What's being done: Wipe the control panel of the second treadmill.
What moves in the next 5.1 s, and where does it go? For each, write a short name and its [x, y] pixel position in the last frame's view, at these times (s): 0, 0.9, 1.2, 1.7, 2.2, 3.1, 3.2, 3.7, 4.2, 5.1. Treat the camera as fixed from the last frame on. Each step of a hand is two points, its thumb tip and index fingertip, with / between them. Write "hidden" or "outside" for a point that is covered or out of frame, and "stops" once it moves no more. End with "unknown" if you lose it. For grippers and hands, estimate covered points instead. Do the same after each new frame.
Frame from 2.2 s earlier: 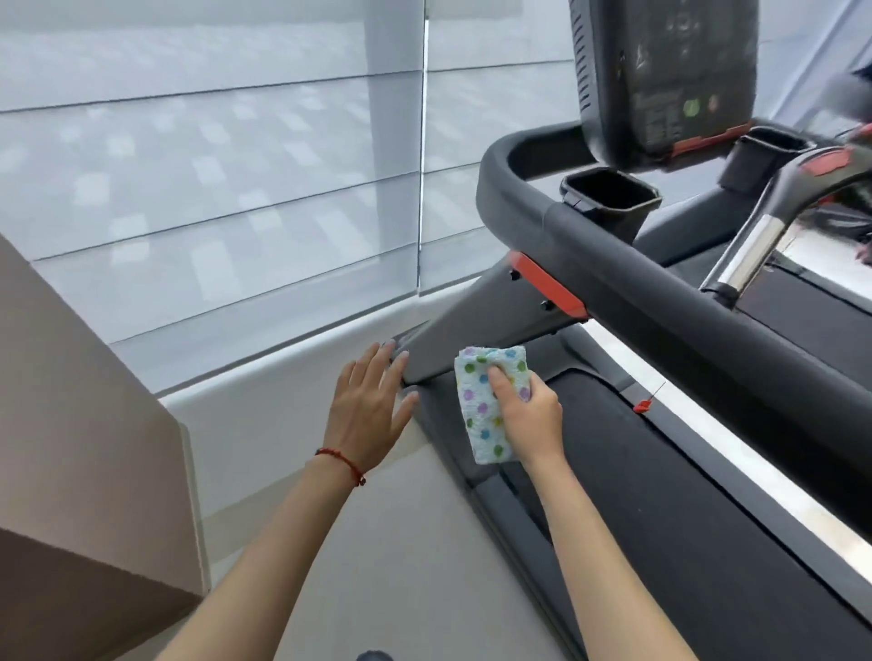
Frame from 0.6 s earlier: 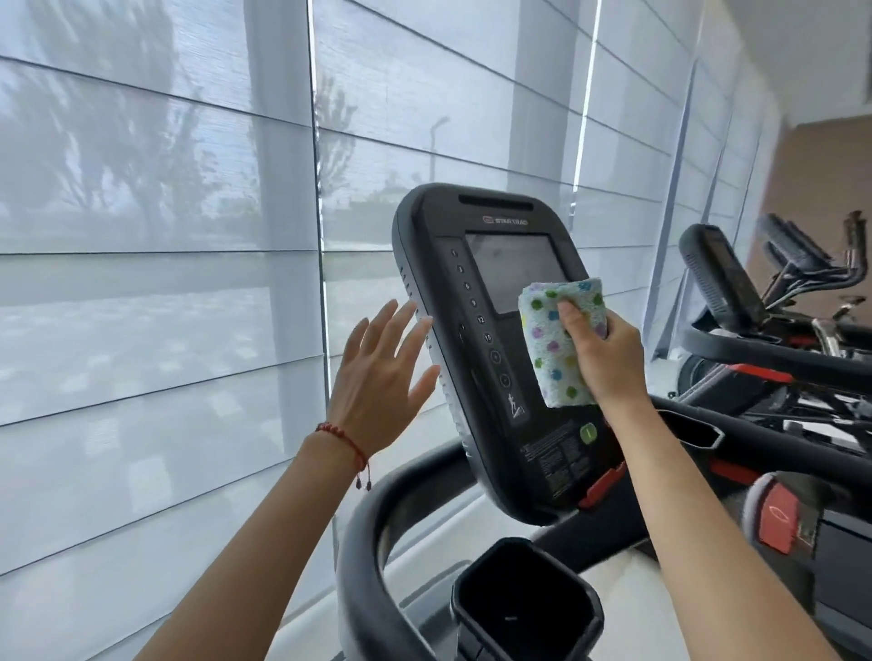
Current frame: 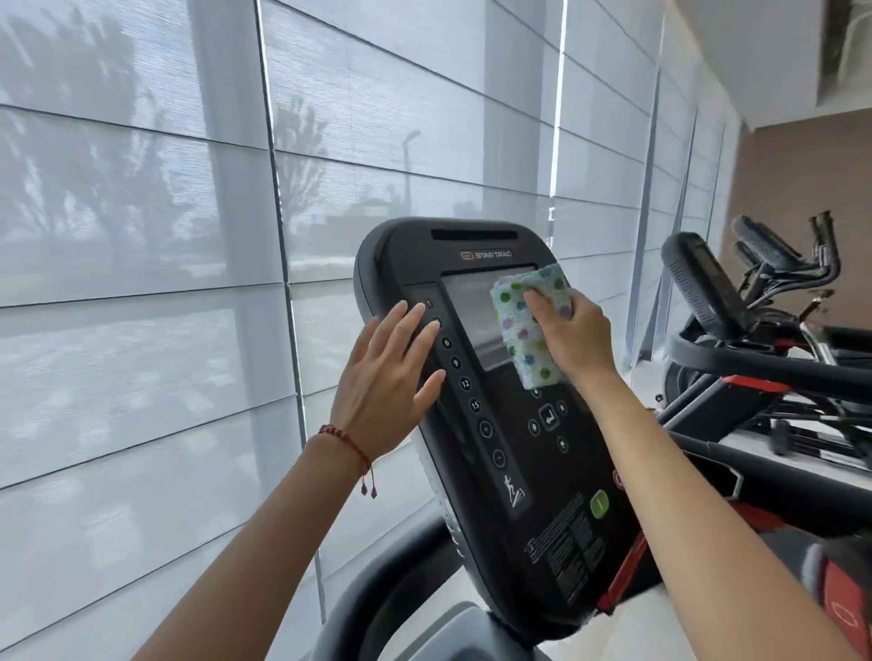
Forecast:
polka-dot cleaning cloth: [531, 326] [481, 296] [520, 282] [530, 297] [501, 319] [559, 331] [571, 330] [534, 333] [486, 327] [446, 346]
left hand: [438, 365]/[428, 326] [434, 363]/[427, 325] [436, 363]/[424, 317] [438, 365]/[426, 315] [437, 364]/[426, 313] [439, 364]/[427, 314] [438, 364]/[426, 314] [439, 362]/[428, 311] [426, 346]/[416, 295] [389, 306]/[383, 263]
right hand: [526, 289]/[536, 304] [474, 273]/[489, 285] [516, 258]/[526, 271] [521, 276]/[531, 292] [491, 305]/[504, 307] [550, 316]/[560, 331] [563, 310]/[573, 325] [521, 311]/[530, 328] [478, 298]/[486, 306] [435, 319]/[450, 328]

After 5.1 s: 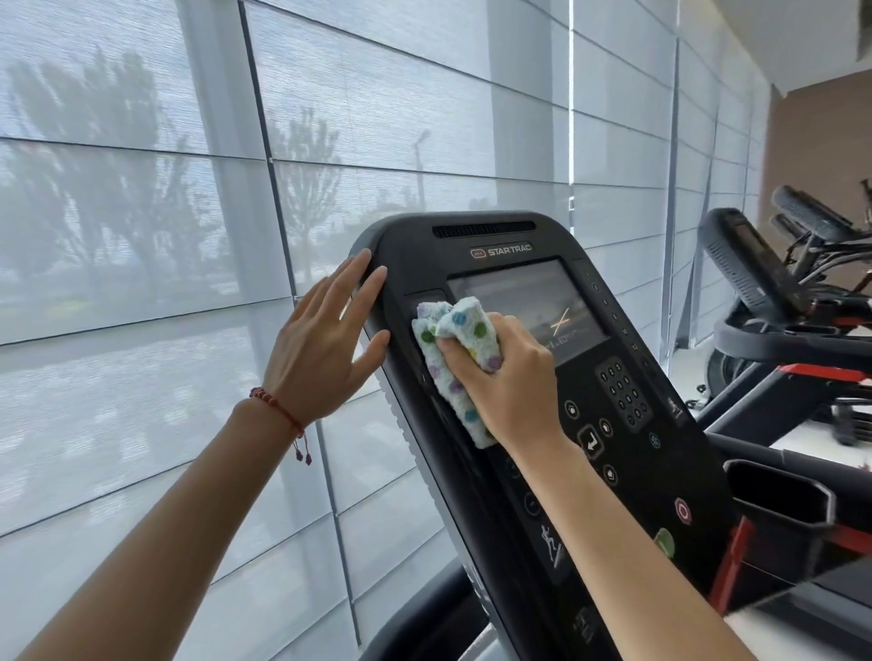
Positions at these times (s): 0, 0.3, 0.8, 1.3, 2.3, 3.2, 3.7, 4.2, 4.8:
polka-dot cleaning cloth: [456, 365] [500, 457] [515, 432] [585, 413] [653, 404] [664, 453] [671, 490] [661, 520] [723, 449]
left hand: [384, 320]/[376, 269] [401, 347]/[390, 297] [461, 415]/[462, 365] [481, 439]/[476, 390] [480, 438]/[477, 395] [497, 450]/[490, 415] [555, 551]/[547, 509] stops
right hand: [439, 333]/[461, 342] [488, 424]/[500, 421] [512, 401]/[523, 403] [580, 381]/[591, 398] [647, 375]/[651, 391] [658, 426]/[665, 438] [658, 458]/[666, 472] [654, 487]/[661, 500] [730, 424]/[737, 446]

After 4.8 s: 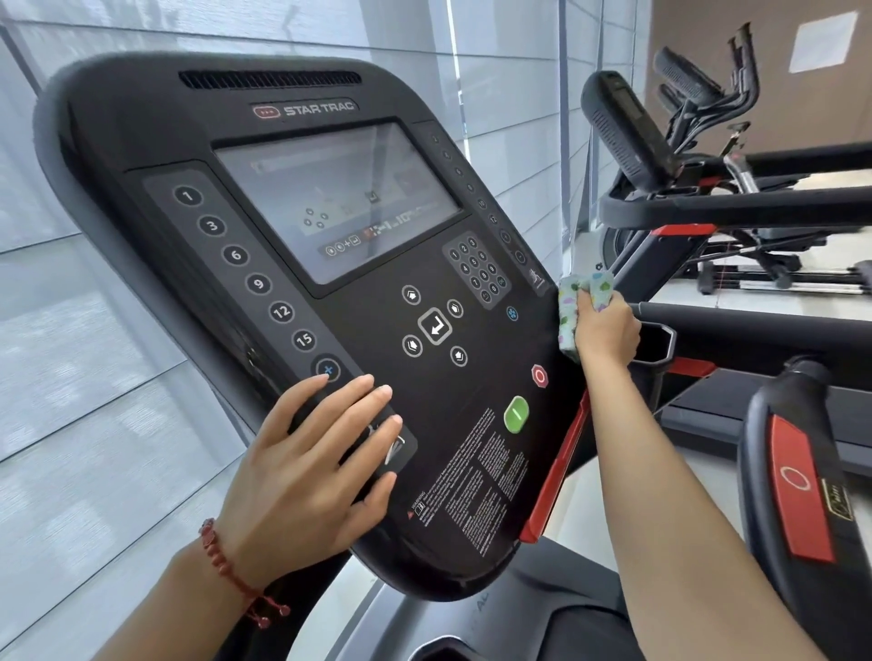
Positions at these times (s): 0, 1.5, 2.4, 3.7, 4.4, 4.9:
polka-dot cleaning cloth: [582, 311] [450, 139] [442, 278] outside hidden hidden
left hand: [388, 446]/[385, 413] [292, 311]/[303, 289] [295, 315]/[305, 290] outside unknown
right hand: [586, 285]/[594, 305] [442, 113]/[456, 134] [431, 242]/[446, 267] outside unknown

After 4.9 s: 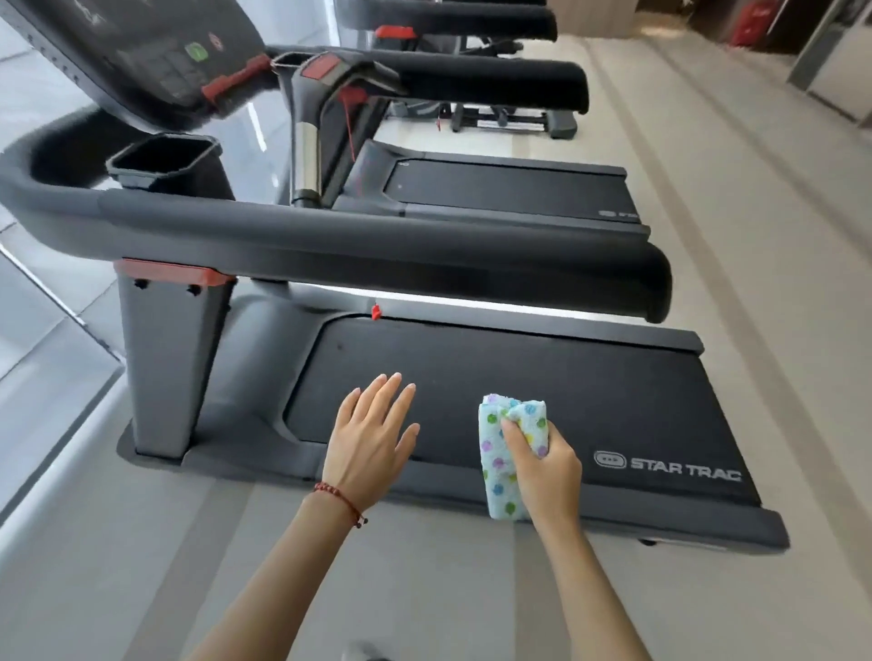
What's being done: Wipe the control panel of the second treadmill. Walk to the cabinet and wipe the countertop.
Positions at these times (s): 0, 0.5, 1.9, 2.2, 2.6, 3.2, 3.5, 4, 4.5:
polka-dot cleaning cloth: [511, 455] [679, 576] outside outside outside outside outside outside outside
left hand: [413, 419]/[406, 391] [594, 473]/[586, 448] outside outside outside outside outside outside outside
right hand: [509, 419]/[511, 434] [699, 544]/[692, 553] outside outside outside outside outside outside outside

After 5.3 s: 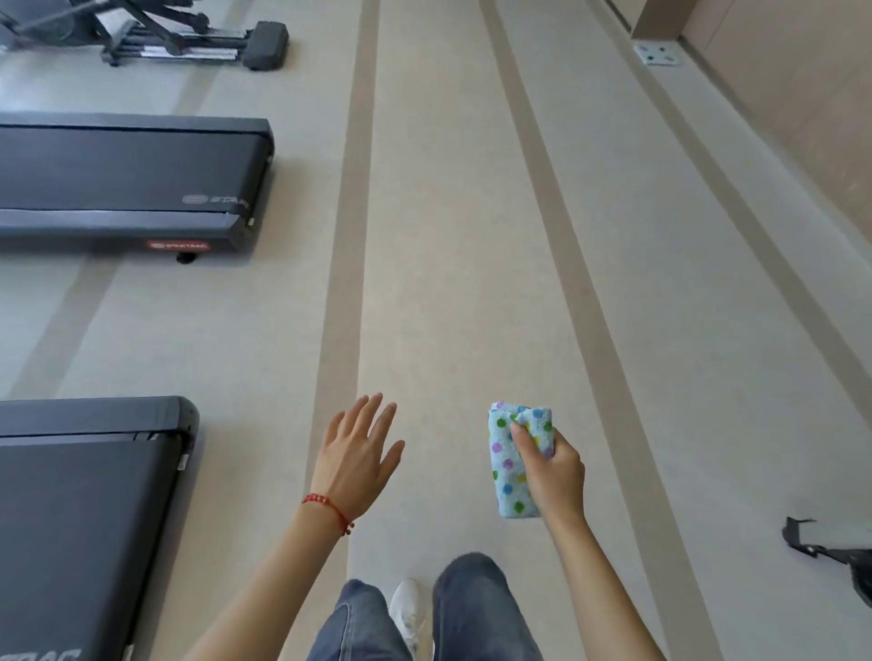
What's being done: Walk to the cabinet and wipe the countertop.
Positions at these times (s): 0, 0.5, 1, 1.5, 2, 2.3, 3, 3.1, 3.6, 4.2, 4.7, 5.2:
polka-dot cleaning cloth: [519, 458] [523, 252] [487, 136] [468, 63] [460, 1] outside outside outside outside outside outside outside
left hand: [400, 426]/[386, 421] [431, 238]/[416, 256] [423, 121]/[412, 141] [413, 43]/[404, 67] outside/[404, 10] outside outside outside outside outside outside outside
right hand: [515, 423]/[517, 440] [519, 230]/[522, 243] [485, 120]/[486, 129] [465, 50]/[466, 55] outside outside outside outside outside outside outside outside

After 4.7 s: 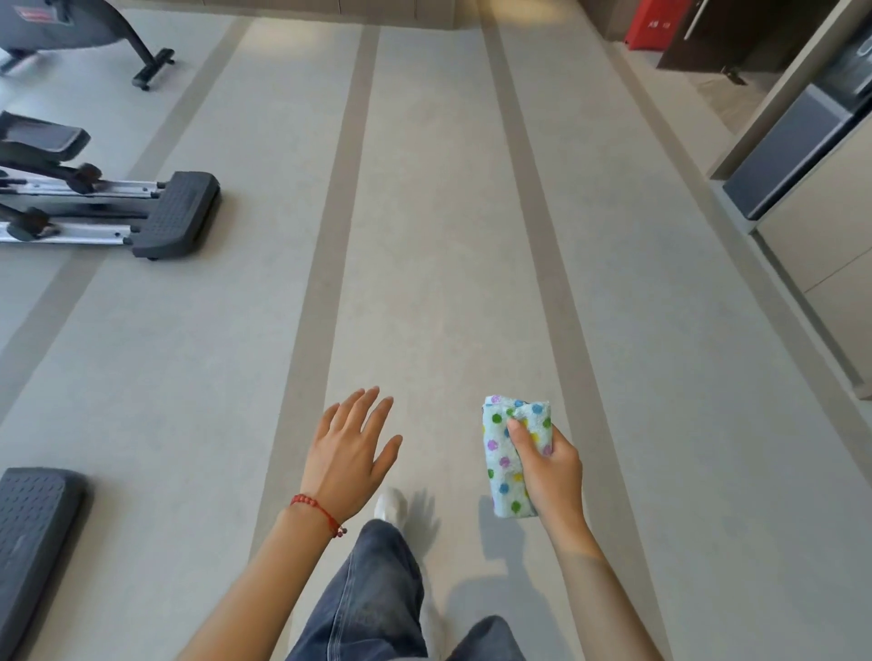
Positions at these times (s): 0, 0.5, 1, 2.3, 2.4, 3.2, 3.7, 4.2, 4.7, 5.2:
polka-dot cleaning cloth: [515, 455] [482, 237] [504, 145] [590, 79] [603, 84] [730, 93] [839, 78] outside outside outside
left hand: [401, 423]/[387, 413] [403, 206]/[394, 218] [443, 123]/[434, 139] [576, 40]/[574, 59] [592, 46]/[590, 64] [721, 59]/[712, 77] [831, 51]/[821, 70] outside outside outside
right hand: [511, 418]/[511, 431] [483, 215]/[482, 221] [506, 130]/[505, 135] [605, 71]/[603, 76] [618, 76]/[615, 82] [747, 88]/[739, 91] [857, 74]/[850, 75] outside outside outside

